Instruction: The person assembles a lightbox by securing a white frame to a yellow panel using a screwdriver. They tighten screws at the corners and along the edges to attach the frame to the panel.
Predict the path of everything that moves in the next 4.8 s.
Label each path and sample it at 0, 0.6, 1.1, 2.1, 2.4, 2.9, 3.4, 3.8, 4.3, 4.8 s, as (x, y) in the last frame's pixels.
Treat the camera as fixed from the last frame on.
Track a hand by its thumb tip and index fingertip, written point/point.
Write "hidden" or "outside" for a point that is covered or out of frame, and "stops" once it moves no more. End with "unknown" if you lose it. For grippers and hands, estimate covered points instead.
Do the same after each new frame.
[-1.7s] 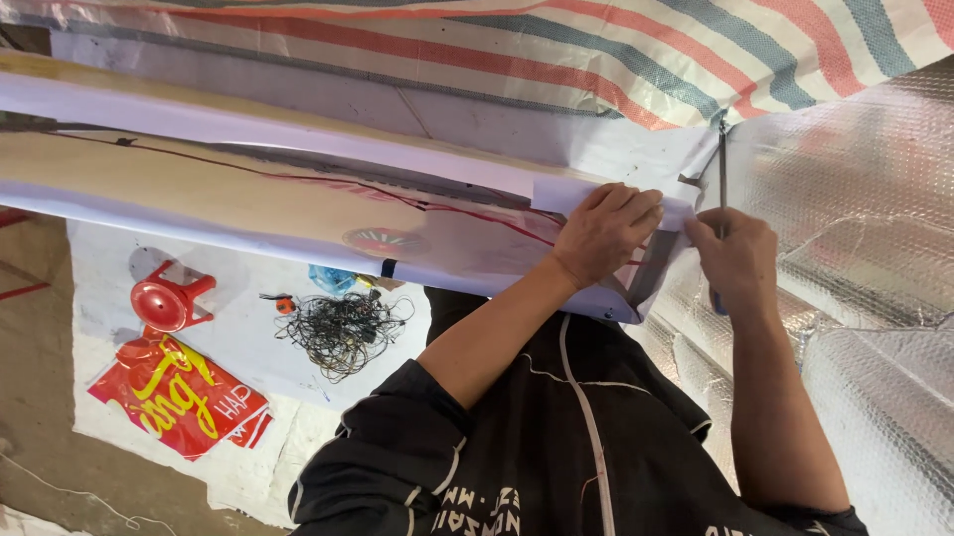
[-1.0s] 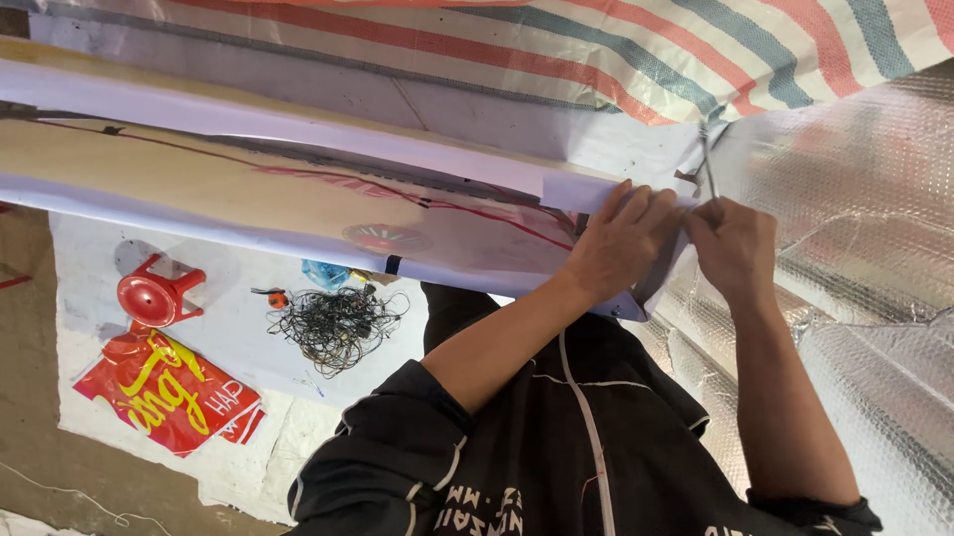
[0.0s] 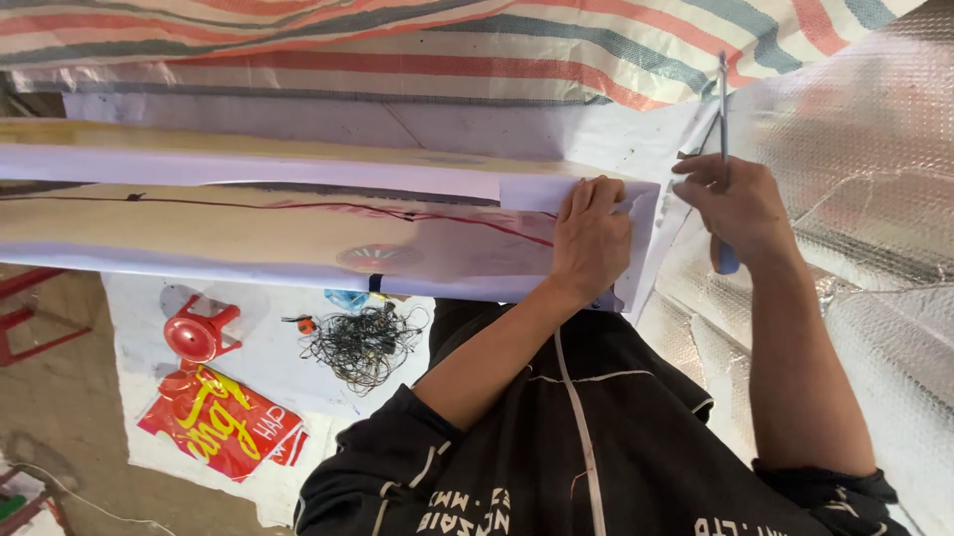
screwdriver with blue and orange handle: (724, 167) (686, 177) (683, 165) (680, 180) (701, 243) (653, 272) (687, 263) (685, 266) (680, 287) (671, 290)
long yellow lightbox with white edges: (313, 213) (310, 214) (306, 210) (326, 214) (331, 210) (338, 210) (316, 208) (311, 209) (314, 201) (312, 199)
left hand: (623, 223)/(614, 232) (603, 211)/(601, 232) (606, 247)/(595, 266) (623, 260)/(606, 274) (617, 257)/(598, 275) (630, 267)/(612, 282) (653, 340)/(652, 286) (583, 270)/(591, 260) (612, 285)/(618, 272) (612, 293)/(620, 276)
right hand: (676, 192)/(669, 174) (643, 209)/(643, 183) (643, 196)/(643, 177) (646, 196)/(649, 175) (672, 232)/(660, 222) (635, 266)/(636, 243) (639, 267)/(630, 261) (646, 262)/(626, 254) (641, 280)/(631, 258) (634, 282)/(621, 264)

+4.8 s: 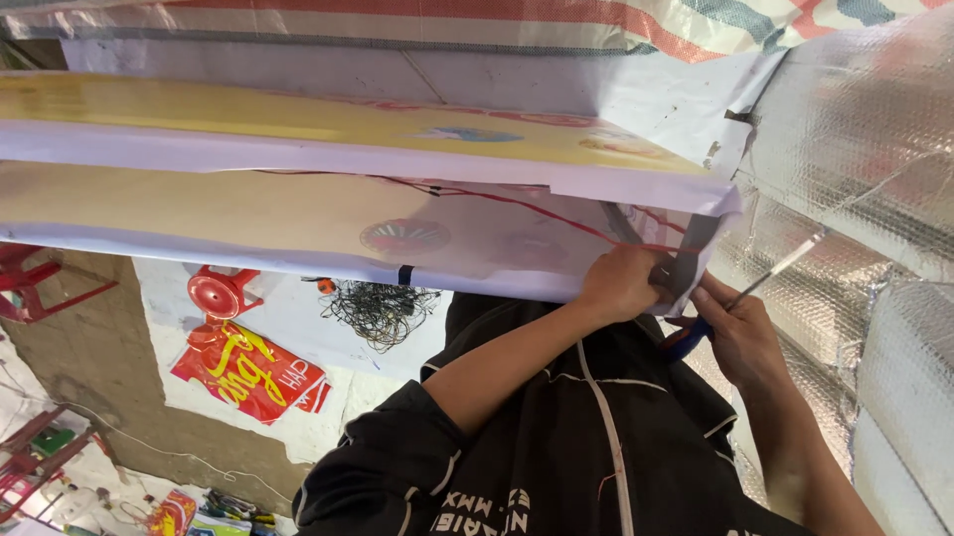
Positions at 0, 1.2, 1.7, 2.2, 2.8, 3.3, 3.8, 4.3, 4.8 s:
screwdriver with blue and orange handle: (735, 301) (729, 344) (716, 341) (718, 336) (704, 349) (694, 343) (680, 336) stops
long yellow lightbox with white edges: (340, 186) (352, 190) (352, 192) (349, 190) (351, 189) (351, 191) (347, 198) (358, 200) (416, 211)
left hand: (666, 299)/(676, 279) (677, 295)/(677, 279) (674, 287)/(671, 286) (671, 296)/(664, 286) (679, 287)/(674, 273) (661, 289)/(650, 283) (757, 197)/(723, 202) (706, 192)/(709, 189) (711, 196)/(704, 187)
right hand: (692, 290)/(677, 265) (686, 328)/(693, 299) (682, 304)/(695, 315) (690, 297)/(691, 321) (686, 295)/(686, 304) (679, 294)/(676, 303) (676, 292)/(671, 302) (679, 294)/(673, 305) (683, 309)/(676, 300)

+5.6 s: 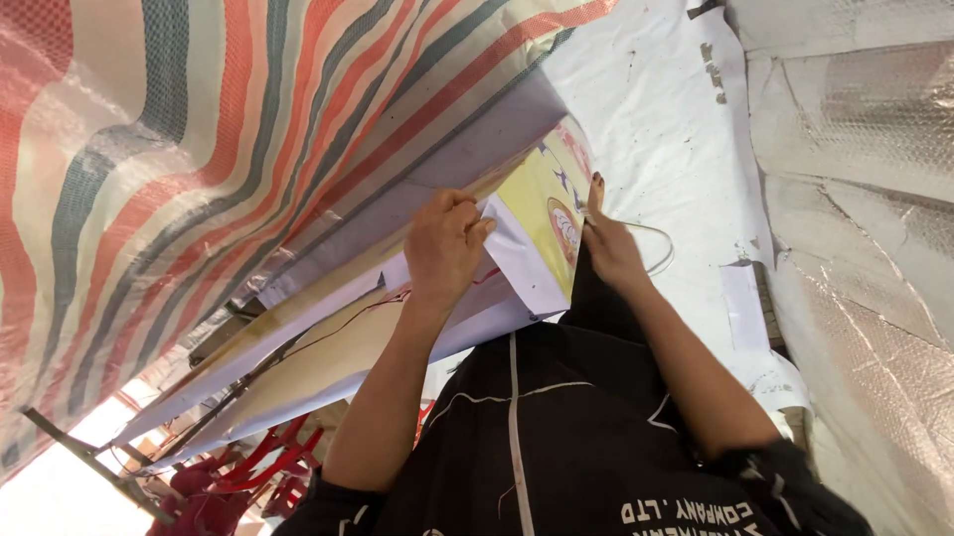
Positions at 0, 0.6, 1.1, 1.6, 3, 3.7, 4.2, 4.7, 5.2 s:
screwdriver with blue and orange handle: (599, 238) (580, 242) (537, 186) (518, 198) (533, 243) (507, 230) (537, 224) (509, 229) (540, 204)
long yellow lightbox with white edges: (350, 325) (303, 349) (301, 352) (291, 350) (309, 340) (318, 336) (328, 331) (330, 330) (336, 328)
left hand: (492, 225)/(473, 235) (489, 218)/(476, 225) (474, 224)/(463, 207) (422, 253)/(425, 255) (460, 244)/(465, 242) (477, 245)/(484, 230) (483, 244)/(488, 227) (491, 244)/(498, 224) (515, 245)/(502, 220)
right hand: (582, 231)/(577, 211) (540, 227)/(536, 222) (495, 200)/(514, 192) (487, 204)/(503, 206) (513, 233)/(509, 225) (499, 232)/(501, 236) (529, 219)/(539, 260) (505, 215)/(516, 261) (528, 207)/(503, 190)

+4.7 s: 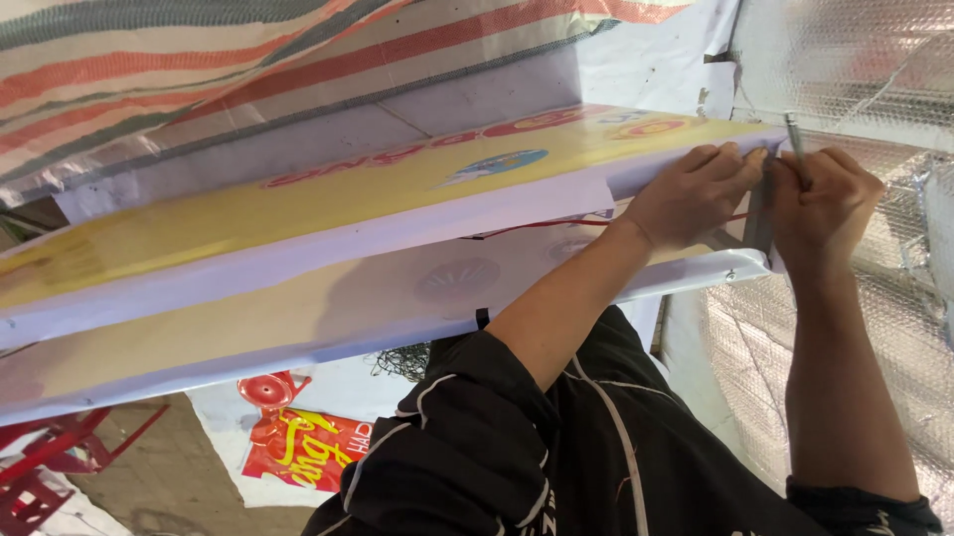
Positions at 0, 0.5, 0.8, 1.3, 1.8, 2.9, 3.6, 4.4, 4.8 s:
screwdriver with blue and orange handle: (802, 167) (875, 146) (832, 137) (812, 126) (810, 99) (801, 99) (810, 100) (824, 101) (820, 101)
long yellow lightbox with white edges: (395, 247) (393, 247) (393, 248) (389, 254) (391, 267) (400, 267) (396, 269) (380, 273) (369, 272)
left hand: (740, 181)/(759, 160) (722, 193)/(757, 158) (729, 187)/(758, 169) (726, 181)/(754, 159) (736, 184)/(762, 163) (737, 249)/(726, 235) (782, 247)/(801, 212) (544, 207)/(567, 188) (564, 212)/(574, 202)
right hand: (787, 151)/(804, 203) (825, 150)/(814, 121) (785, 160)/(785, 143) (762, 140)/(766, 126) (762, 138)/(770, 121) (759, 142)/(762, 125) (756, 135)/(762, 121) (766, 138)/(775, 123) (766, 135)/(773, 122)

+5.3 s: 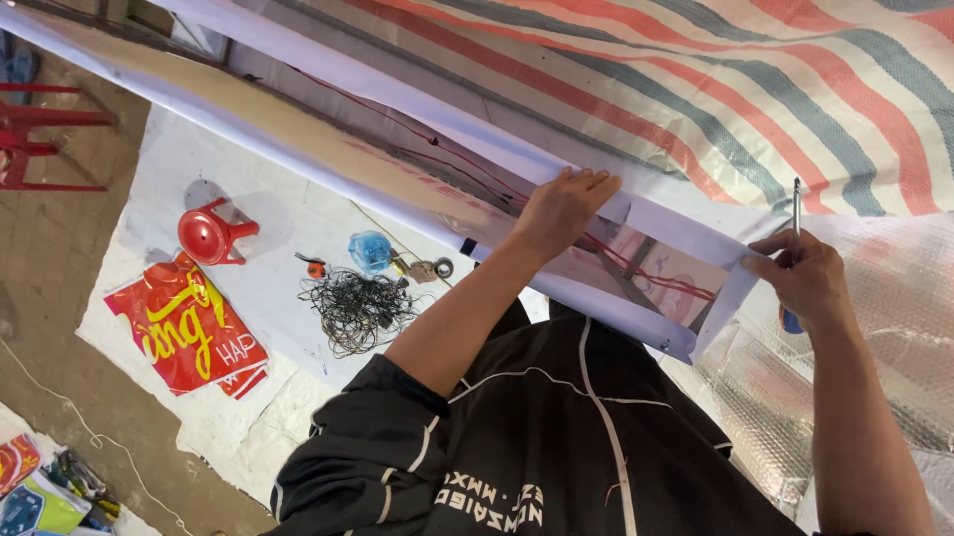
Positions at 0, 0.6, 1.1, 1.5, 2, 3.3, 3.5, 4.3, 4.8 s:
screwdriver with blue and orange handle: (794, 259) (794, 258) (795, 260) (801, 260) (789, 264) (666, 220) (666, 224) (480, 136) (476, 134)
long yellow lightbox with white edges: (410, 143) (411, 148) (426, 153) (426, 152) (426, 150) (358, 122) (360, 123) (325, 120) (315, 111)
left hand: (578, 199)/(603, 193) (588, 181)/(598, 185) (598, 188)/(603, 189) (598, 185)/(606, 186) (599, 186)/(607, 185) (421, 119)/(428, 133) (425, 126)/(432, 137) (446, 134)/(449, 143) (240, 28)/(264, 45)
right hand: (747, 260)/(755, 258) (748, 259)/(754, 254) (750, 260)/(757, 254) (754, 261)/(754, 245) (715, 235)/(714, 222) (637, 216)/(648, 209) (639, 220)/(648, 215) (448, 135)/(470, 128) (444, 134)/(470, 124)

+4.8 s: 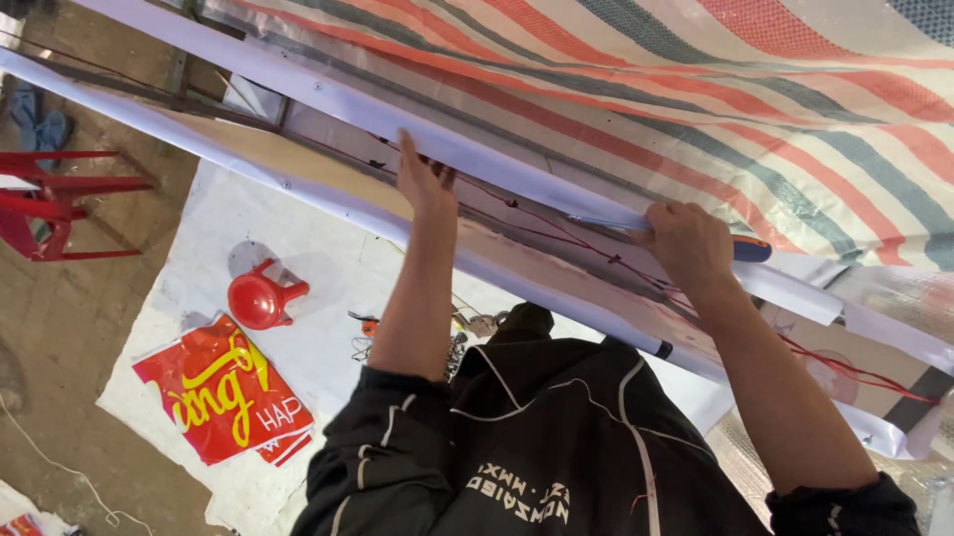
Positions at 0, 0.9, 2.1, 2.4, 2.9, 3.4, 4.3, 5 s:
screwdriver with blue and orange handle: (671, 237) (670, 237) (664, 236) (663, 236) (660, 237) (657, 233) (654, 221) (657, 231)
long yellow lightbox with white edges: (484, 211) (483, 208) (503, 209) (509, 211) (514, 213) (516, 209) (508, 210) (466, 175)
left hand: (409, 133)/(415, 143) (482, 142)/(451, 109) (539, 196)/(540, 173) (581, 203)/(592, 190) (583, 212)/(587, 190) (588, 210)/(595, 188) (592, 206)/(596, 187) (439, 96)/(440, 101)
right hand: (631, 236)/(661, 227) (635, 236)/(660, 227) (640, 232)/(658, 229) (638, 229)/(657, 227) (631, 234)/(655, 229) (617, 234)/(631, 206) (608, 224)/(624, 212) (615, 229)/(625, 220)

